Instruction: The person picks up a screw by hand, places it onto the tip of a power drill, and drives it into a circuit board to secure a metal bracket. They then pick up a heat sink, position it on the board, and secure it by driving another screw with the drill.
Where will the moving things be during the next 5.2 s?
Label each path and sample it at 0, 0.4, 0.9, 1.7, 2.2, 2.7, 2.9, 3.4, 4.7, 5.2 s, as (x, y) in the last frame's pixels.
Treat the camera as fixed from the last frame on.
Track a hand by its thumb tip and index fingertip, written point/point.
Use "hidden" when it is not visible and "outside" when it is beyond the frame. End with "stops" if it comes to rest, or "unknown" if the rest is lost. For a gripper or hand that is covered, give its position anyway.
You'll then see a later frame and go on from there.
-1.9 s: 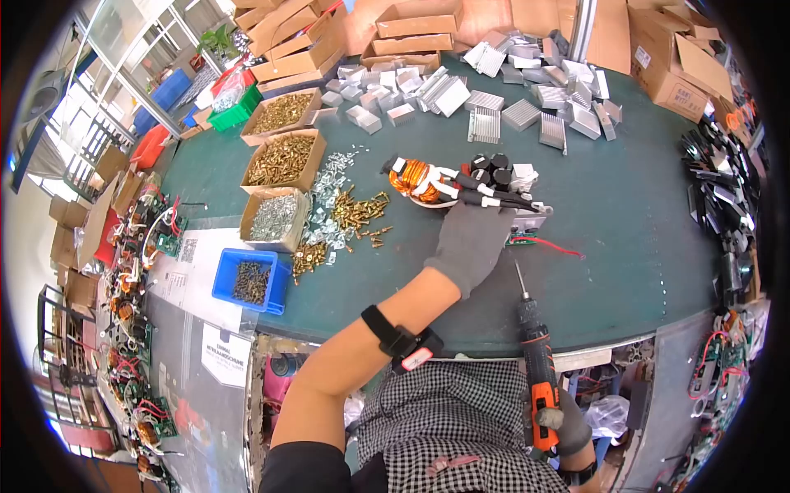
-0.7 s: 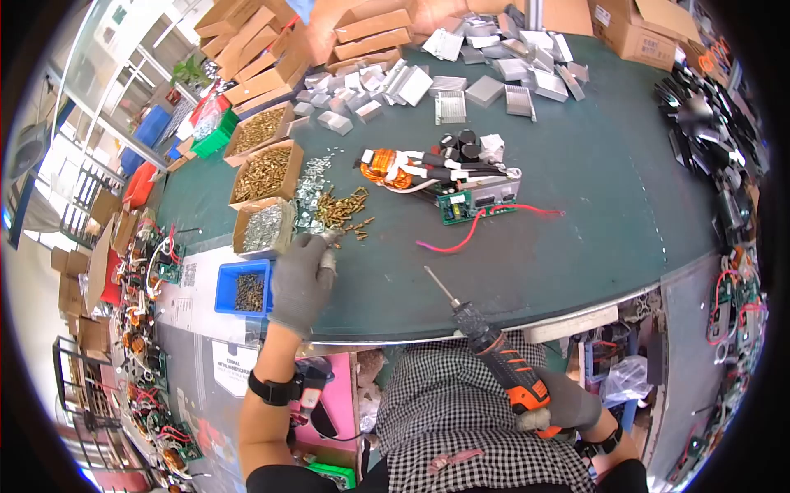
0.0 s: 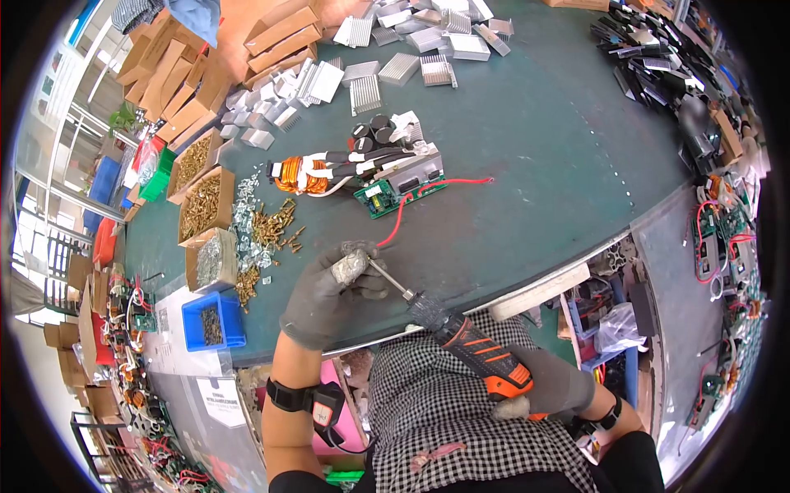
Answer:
orange and black power drill: (475, 348) (480, 350) (480, 306) (472, 292) (472, 291) (474, 297) (498, 323) (499, 324) (458, 352) (460, 355)
circuit board with coil and heat sinks: (377, 173) (377, 173) (394, 162) (390, 159) (394, 160) (391, 162) (391, 168) (380, 155) (381, 177) (381, 177)
small brass screw: (370, 261) (382, 253) (418, 197) (420, 189) (422, 187) hidden hidden hidden hidden hidden
left hand: (360, 255)/(373, 253) (376, 256)/(387, 249) (398, 188)/(397, 154) (400, 185)/(396, 156) (403, 185)/(399, 153) (398, 189)/(398, 160) (399, 207)/(396, 174) (420, 185)/(410, 164) (331, 270)/(345, 278) (339, 278)/(349, 285)
right hand: (494, 414)/(498, 369) (516, 415)/(501, 393) (488, 359)/(485, 344) (485, 338)/(474, 336) (478, 337)/(471, 336) (476, 355)/(475, 335) (505, 380)/(507, 354) (504, 384)/(503, 359) (484, 417)/(486, 375) (491, 420)/(484, 383)

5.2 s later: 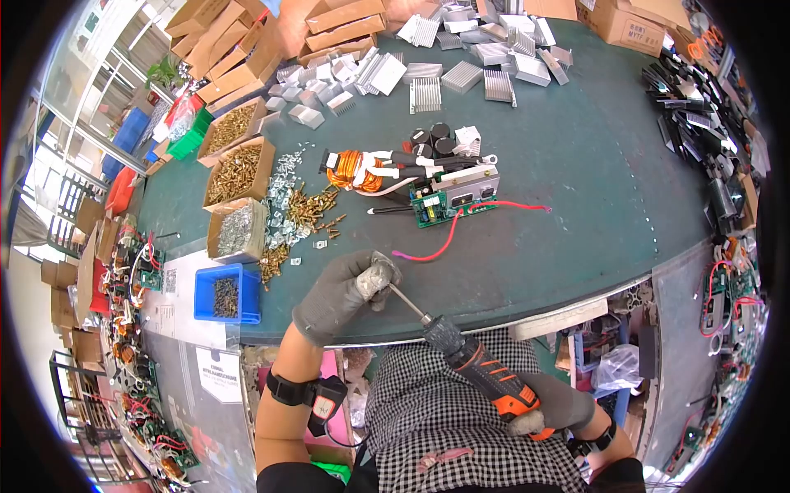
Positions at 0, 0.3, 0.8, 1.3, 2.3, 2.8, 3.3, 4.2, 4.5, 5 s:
orange and black power drill: (484, 367) (473, 359) (503, 363) (521, 359) (524, 318) (527, 313) (529, 323) (498, 345) (481, 348) (482, 334)
circuit board with coil and heat sinks: (432, 180) (432, 180) (432, 180) (432, 180) (443, 161) (439, 160) (439, 170) (433, 177) stops
small brass screw: (389, 283) (401, 270) (418, 252) (452, 248) (494, 205) hidden hidden hidden hidden hidden
left hand: (391, 273)/(393, 282) (382, 274)/(378, 273) (345, 257)/(344, 248) (448, 249)/(450, 239) (477, 200)/(485, 166) (476, 197)/(479, 166) (480, 223)/(492, 188) (211, 233)/(210, 228) (258, 192)/(259, 184) (317, 149)/(310, 145)
right hand: (505, 433)/(500, 397) (494, 427)/(505, 388) (506, 425)/(511, 389) (523, 421)/(525, 388) (525, 363)/(517, 356) (529, 357)/(518, 355) (536, 373)/(523, 366) (508, 407)/(510, 377) (490, 413)/(495, 375) (495, 406)/(499, 359)

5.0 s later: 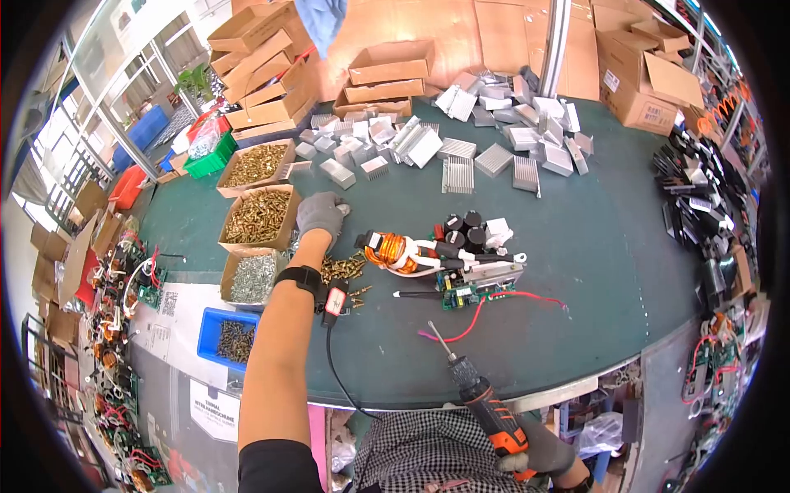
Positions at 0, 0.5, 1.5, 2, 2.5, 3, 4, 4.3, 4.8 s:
orange and black power drill: (488, 407) (484, 425) (486, 434) (486, 430) (494, 402) (491, 395) (497, 406) (488, 407) (531, 411)
left hand: (347, 212)/(340, 205) (342, 213)/(334, 206) (451, 329)/(443, 340) (457, 344)/(434, 337) (468, 299)/(469, 275) (464, 296)/(469, 278) (463, 297)/(465, 277) (465, 297)/(469, 278) (466, 303)/(458, 276)
right hand: (495, 469)/(500, 429) (495, 482)/(497, 448) (507, 492)/(495, 461) (501, 488)/(509, 454) (507, 460)/(503, 442) (502, 452)/(501, 432) (539, 442)/(499, 445) (529, 444)/(487, 445) (551, 457)/(535, 440)

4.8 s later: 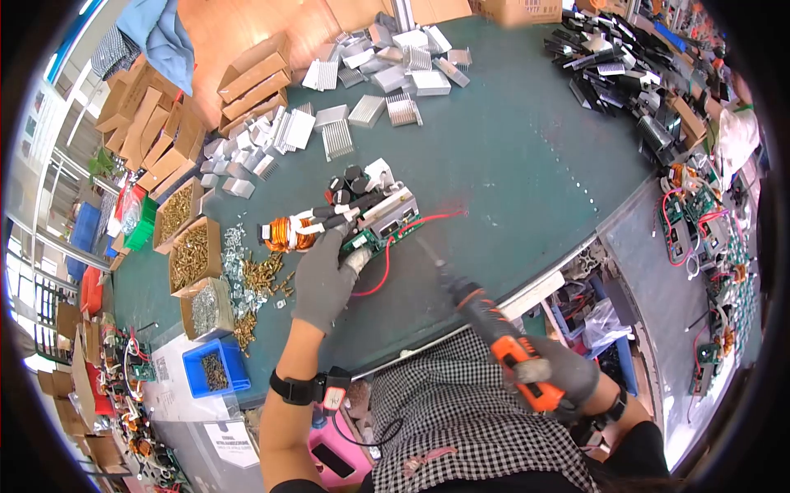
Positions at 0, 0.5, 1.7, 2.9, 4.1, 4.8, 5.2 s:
orange and black power drill: (494, 330) (540, 173) stops
circuit board with coil and heat sinks: (364, 216) (382, 244) hidden hidden hidden hidden hidden
green circuit board with coil and red wires: hidden hidden hidden hidden outside (406, 278) (403, 239)
left hand: (365, 251)/(349, 230) (364, 285)/(362, 271) (434, 241)/(419, 207) (302, 374)/(287, 347) outside (383, 261)/(349, 215) (371, 228)/(355, 192)
right hand: (515, 375)/(501, 360) (430, 211)/(433, 155) unknown

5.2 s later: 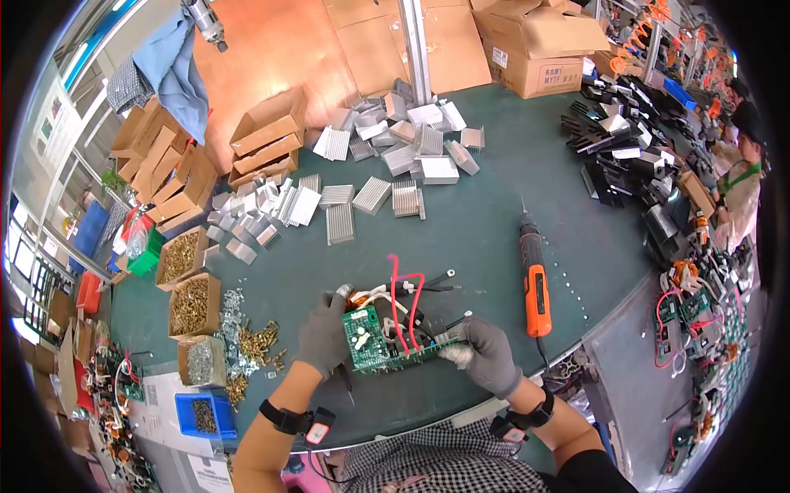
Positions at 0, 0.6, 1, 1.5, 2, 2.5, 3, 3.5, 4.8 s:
orange and black power drill: (535, 281) (535, 281) (535, 281) (535, 281) (535, 281) (539, 305) (527, 379) (556, 343) (547, 291)
green circuit board with coil and red wires: (393, 330) (392, 327) (401, 338) (406, 331) (410, 331) (398, 331) stops
left hand: (360, 328)/(349, 291) (382, 353)/(374, 340) (396, 369)/(395, 341) (400, 374)/(395, 361) (381, 394)/(376, 372) (248, 422)/(230, 400) (256, 303)/(252, 284) (286, 194)/(281, 182) (236, 253)/(234, 232)
right hand: (440, 355)/(444, 339) (440, 311)/(439, 308) (667, 275)/(668, 257) (473, 353)/(476, 309) (473, 324)/(474, 304) (534, 329)/(545, 293) (560, 398)/(518, 391) (562, 359)/(537, 349) (695, 239)/(702, 235)

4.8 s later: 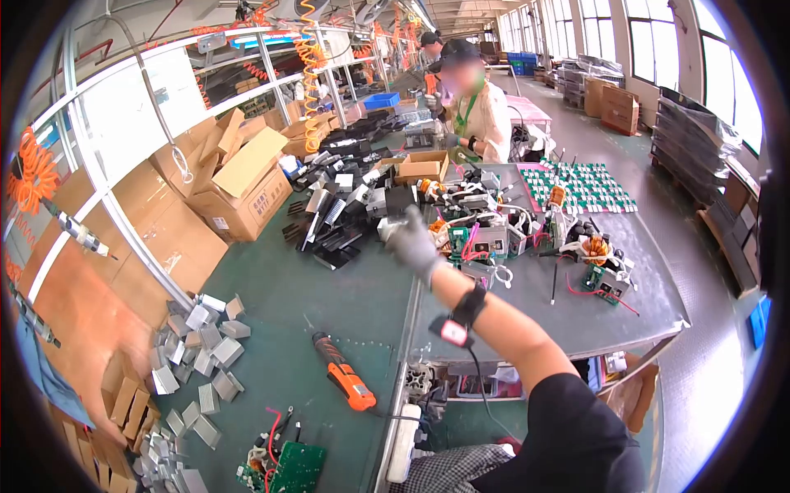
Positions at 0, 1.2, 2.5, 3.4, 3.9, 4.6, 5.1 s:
orange and black power drill: (344, 373) (344, 373) (344, 373) (357, 401) (392, 424) outside outside
aluminum heat sink: hidden (213, 445) (223, 409) outside stops
aluminum heat sink: hidden (182, 462) outside outside stops
left hand: (169, 487)/(157, 475) (178, 479)/(177, 464) (174, 459)/(148, 434) outside outside outside outside
right hand: (384, 227)/(400, 211) (185, 486)/(172, 446) (166, 407)/(182, 400) (374, 419)/(361, 391) (407, 416)/(385, 440) outside outside

